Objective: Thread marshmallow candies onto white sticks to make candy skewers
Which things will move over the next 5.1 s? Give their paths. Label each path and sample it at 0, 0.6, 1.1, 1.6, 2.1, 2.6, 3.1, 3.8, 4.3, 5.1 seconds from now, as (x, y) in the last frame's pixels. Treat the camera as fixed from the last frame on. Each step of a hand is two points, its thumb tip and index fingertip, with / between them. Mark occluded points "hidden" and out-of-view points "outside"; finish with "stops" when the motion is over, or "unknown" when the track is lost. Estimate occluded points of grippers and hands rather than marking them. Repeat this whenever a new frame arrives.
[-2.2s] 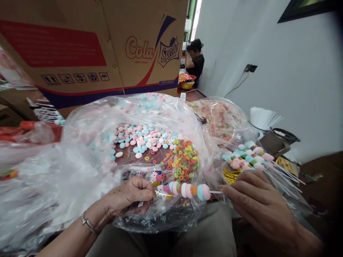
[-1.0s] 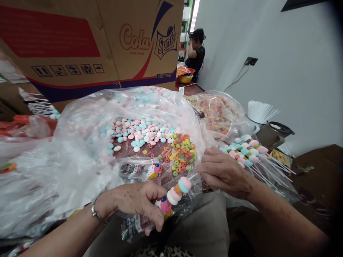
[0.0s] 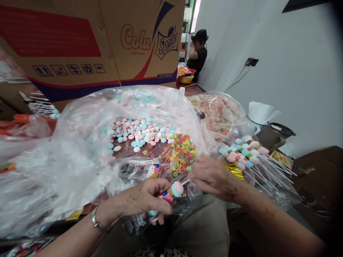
marshmallow skewer with orange ring: (163, 201) (161, 208) (157, 209) (163, 200) (156, 217) (156, 211) (160, 209) (164, 207) (169, 202) (162, 196)
clear printed candy wrapper: (148, 214) (157, 209) (155, 212) (161, 204) (152, 223) (152, 216) (156, 213) (161, 210) (167, 206) (161, 201)
left hand: (174, 215)/(170, 202) (182, 202)/(173, 202) (175, 175)/(172, 194) (175, 174)/(170, 185) (173, 192)/(175, 207) (179, 192)/(169, 205) (181, 202)/(182, 213) (178, 188)/(171, 200) (182, 183)/(177, 194) (173, 176)/(167, 182)
right hand: (190, 177)/(192, 187) (183, 186)/(185, 194) (181, 172)/(183, 179) (165, 180)/(172, 187) (173, 190)/(172, 197) (183, 197)/(172, 184) (187, 201)/(193, 211) (229, 163)/(224, 165) (229, 155)/(228, 160) (178, 179)/(176, 188)

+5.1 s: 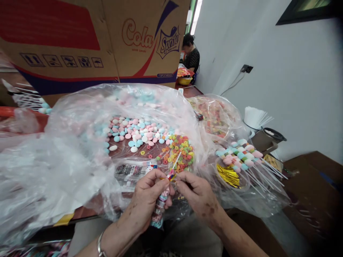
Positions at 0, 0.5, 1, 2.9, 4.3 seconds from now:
marshmallow skewer with orange ring: (162, 199) (163, 201) (158, 211) hidden hidden
clear printed candy wrapper: (160, 204) (160, 206) (156, 214) hidden hidden
clear printed candy wrapper: (135, 172) (135, 172) (135, 172) (135, 172) (154, 197)
left hand: (173, 178)/(166, 185) (175, 180)/(169, 184) (174, 207)/(176, 206) unknown
right hand: (177, 182)/(176, 191) (177, 190)/(170, 186) (175, 206)/(173, 204) (144, 215)/(138, 228) (178, 177)/(177, 187)

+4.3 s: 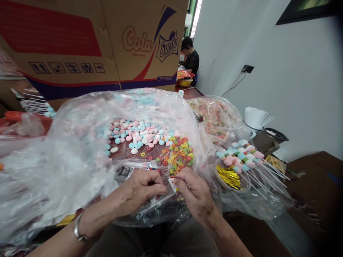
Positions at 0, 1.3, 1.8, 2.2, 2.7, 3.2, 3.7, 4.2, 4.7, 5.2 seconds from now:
clear printed candy wrapper: (153, 198) (163, 194) (162, 193) (162, 193) (154, 189) (149, 194) (148, 196) (149, 193) (146, 194) (143, 205)
marshmallow skewer with green ring: hidden hidden hidden hidden (268, 156) (201, 175) (194, 184) (189, 183) (179, 183) (167, 190)
left hand: (166, 188)/(158, 198) (168, 190)/(169, 196) (166, 188)/(167, 195) (166, 188)/(165, 196) (161, 185)/(160, 194) (155, 187)/(155, 197) (156, 189)/(154, 201) (157, 186)/(153, 197) (158, 189)/(155, 196) (167, 205)/(165, 200)
right hand: (177, 178)/(176, 188) (267, 171)/(264, 175) (284, 178)/(276, 181) (260, 168)/(257, 170) (291, 171)/(284, 176) (237, 183)/(225, 179) (233, 185)/(220, 182) (229, 183)/(216, 180) (210, 180)/(208, 186) (203, 177)/(204, 188)

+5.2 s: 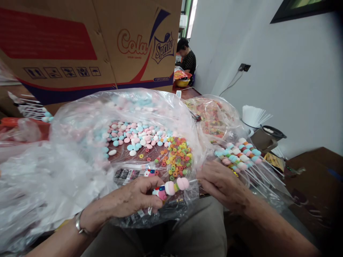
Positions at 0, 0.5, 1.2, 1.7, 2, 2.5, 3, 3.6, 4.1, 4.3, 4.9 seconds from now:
clear printed candy wrapper: (140, 207) (141, 214) (138, 213) (137, 212) (137, 206) (137, 209) (137, 208) (141, 210) (144, 212) (140, 218) (148, 212)
marshmallow skewer with green ring: (165, 191) (163, 194) (161, 195) (160, 200) (157, 194) (154, 198) (155, 196) (155, 200) (155, 201) (155, 204) (154, 206)
left hand: (165, 206)/(163, 201) (165, 216)/(162, 207) (165, 217)/(164, 206) (163, 222)/(161, 207) (161, 210)/(161, 196) (166, 220)/(168, 199) (158, 216)/(159, 206) (162, 215)/(161, 204) (163, 216)/(160, 211) (157, 224)/(157, 218) (166, 220)/(164, 209)
right hand: (201, 177)/(203, 188) (196, 178)/(195, 185) (196, 179)/(201, 190) (198, 188)/(207, 197) (193, 187)/(198, 200) (189, 188)/(195, 201) (190, 181)/(199, 194) (190, 191)/(198, 198) (185, 180)/(191, 190) (186, 181)/(188, 189) (183, 185)/(191, 197)

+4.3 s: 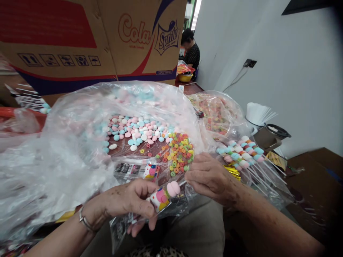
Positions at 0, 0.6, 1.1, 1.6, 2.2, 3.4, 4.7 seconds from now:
clear printed candy wrapper: (140, 213) (149, 207) (145, 213) (145, 219) (147, 200) (154, 201) (168, 201)
marshmallow skewer with green ring: (156, 200) (155, 202) (153, 205) (153, 212) (153, 196) (156, 198) (169, 200)
left hand: (158, 219)/(158, 213) (167, 216)/(164, 204) (164, 219)/(162, 212) (170, 219)/(169, 209) (168, 207)/(163, 200) (168, 178)/(162, 187) unknown
right hand: (188, 177)/(190, 186) (184, 181)/(193, 193) (183, 184)/(188, 191) (179, 188)/(185, 196) (183, 182)/(192, 195) (159, 183)/(168, 188) (174, 206)/(179, 210)

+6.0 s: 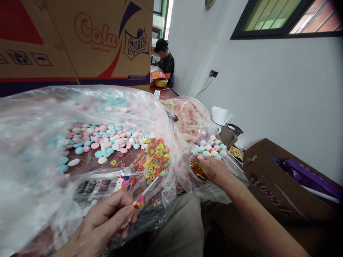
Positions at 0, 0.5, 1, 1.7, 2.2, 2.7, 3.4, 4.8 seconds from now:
clear printed candy wrapper: (124, 223) (117, 228) (129, 233) (125, 218) (134, 209) (127, 221) (127, 219) (130, 165)
marshmallow skewer with green ring: (128, 218) (122, 222) (133, 226) (127, 212) (136, 204) (129, 214) (130, 213) (129, 169)
gold twist tie: hidden hidden (188, 166) (134, 185) (139, 187) (147, 193) (142, 185) (127, 187)
left hand: (137, 205)/(132, 219) (137, 200)/(130, 217) (148, 200)/(141, 214) (141, 185)/(136, 193) (153, 193)/(147, 199) (145, 187)/(140, 192) (145, 187)/(140, 193) (110, 168)/(129, 196)
right hand: (204, 164)/(199, 160) (206, 163)/(201, 164) (187, 166)/(181, 167) (145, 188)/(144, 201) (146, 183)/(145, 189) (211, 153)/(207, 156) (151, 189)/(145, 194) (140, 179)/(133, 190)

